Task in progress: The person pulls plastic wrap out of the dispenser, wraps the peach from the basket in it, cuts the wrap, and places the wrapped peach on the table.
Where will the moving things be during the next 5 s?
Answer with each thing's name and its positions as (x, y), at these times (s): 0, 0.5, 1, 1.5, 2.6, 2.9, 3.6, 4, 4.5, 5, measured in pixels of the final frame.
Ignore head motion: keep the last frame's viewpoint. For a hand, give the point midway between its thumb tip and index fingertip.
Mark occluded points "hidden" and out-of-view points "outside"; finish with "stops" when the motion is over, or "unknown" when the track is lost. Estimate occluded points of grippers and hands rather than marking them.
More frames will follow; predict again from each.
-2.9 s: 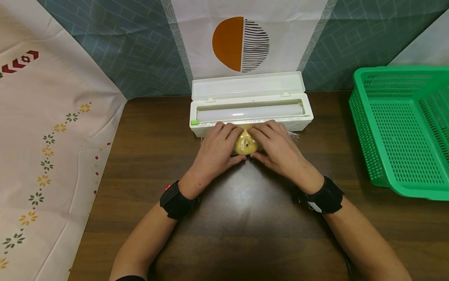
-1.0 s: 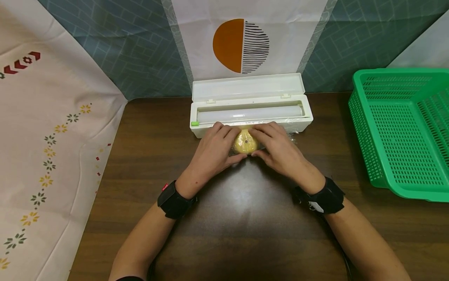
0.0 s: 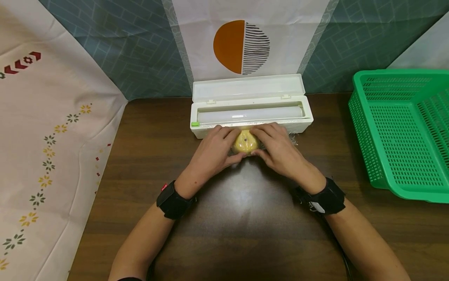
left hand: (240, 142) (240, 142) (240, 141) (240, 142) (241, 151) (241, 152) (239, 150) stops

